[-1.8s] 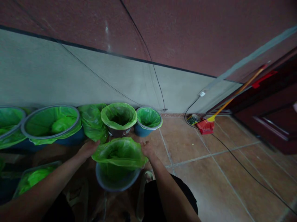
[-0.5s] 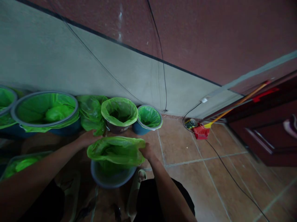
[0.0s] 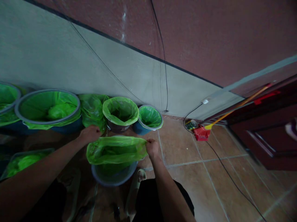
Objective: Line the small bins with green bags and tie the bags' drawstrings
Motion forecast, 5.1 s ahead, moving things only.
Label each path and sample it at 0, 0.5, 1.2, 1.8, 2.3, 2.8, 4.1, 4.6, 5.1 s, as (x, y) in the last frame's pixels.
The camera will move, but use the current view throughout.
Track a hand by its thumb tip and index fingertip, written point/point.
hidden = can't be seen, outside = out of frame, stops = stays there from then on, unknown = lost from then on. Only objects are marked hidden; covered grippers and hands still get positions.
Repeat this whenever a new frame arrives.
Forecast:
green bag with white drawstring: (116, 153) (113, 156) (112, 150) (117, 146) (118, 146) (121, 147) (122, 156) (122, 157) (121, 151)

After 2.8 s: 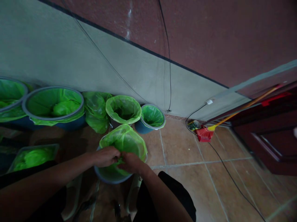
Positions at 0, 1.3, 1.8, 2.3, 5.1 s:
green bag with white drawstring: (123, 145) (124, 154) (123, 155) (123, 149) (115, 163)
left hand: (114, 161)/(116, 162) (111, 137)/(112, 135) (113, 136)/(107, 142) unknown
right hand: (120, 168)/(120, 165) (143, 147)/(145, 150) (141, 161)/(141, 158) (146, 149)/(143, 151) (125, 134)/(123, 136)

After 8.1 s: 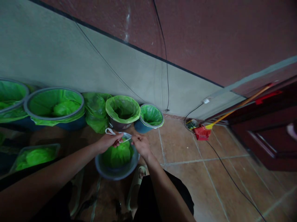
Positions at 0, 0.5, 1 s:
left hand: (125, 134)/(121, 141) (128, 143)/(124, 149) (126, 139)/(124, 146)
right hand: (132, 137)/(132, 143) (135, 130)/(130, 131) (118, 146)/(121, 142)

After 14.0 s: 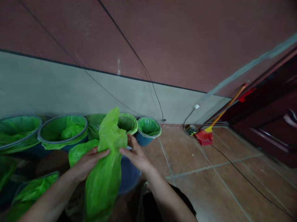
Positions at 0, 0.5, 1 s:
green plastic bag: (106, 163) (114, 147) (111, 148)
left hand: (115, 151)/(114, 151) (94, 140)/(90, 138) (76, 139)/(73, 137)
right hand: (120, 149)/(125, 134) (142, 136)/(142, 138) unknown

